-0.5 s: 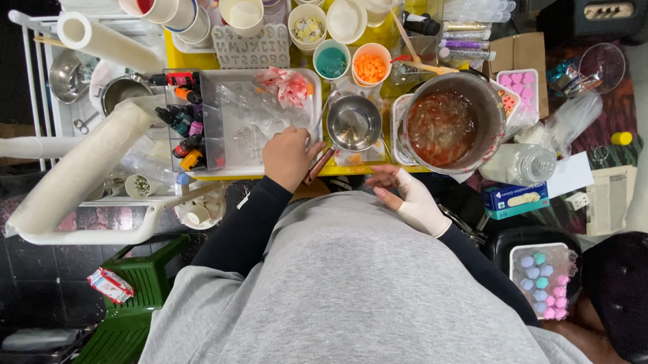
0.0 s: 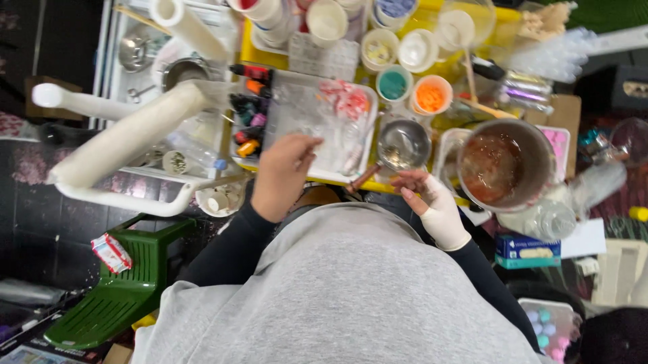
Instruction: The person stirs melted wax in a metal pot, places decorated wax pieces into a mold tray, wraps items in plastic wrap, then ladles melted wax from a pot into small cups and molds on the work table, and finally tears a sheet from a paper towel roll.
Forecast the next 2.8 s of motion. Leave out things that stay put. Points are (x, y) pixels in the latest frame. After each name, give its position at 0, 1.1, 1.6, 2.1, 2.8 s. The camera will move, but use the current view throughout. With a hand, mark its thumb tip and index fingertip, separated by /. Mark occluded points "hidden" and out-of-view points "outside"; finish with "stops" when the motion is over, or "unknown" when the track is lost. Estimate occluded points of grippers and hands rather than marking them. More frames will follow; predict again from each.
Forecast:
white paper towel roll: (190, 29) (140, 11) (278, 129) (391, 157) (367, 157)
left hand: (314, 157)/(320, 142) (139, 26)/(107, 16) (197, 70)/(211, 27) (399, 163)/(383, 105) (349, 140)/(374, 130)
right hand: (404, 192)/(400, 174) (376, 166)/(376, 152) (358, 155)/(346, 124) (412, 188)/(415, 186) (613, 228)/(626, 201)

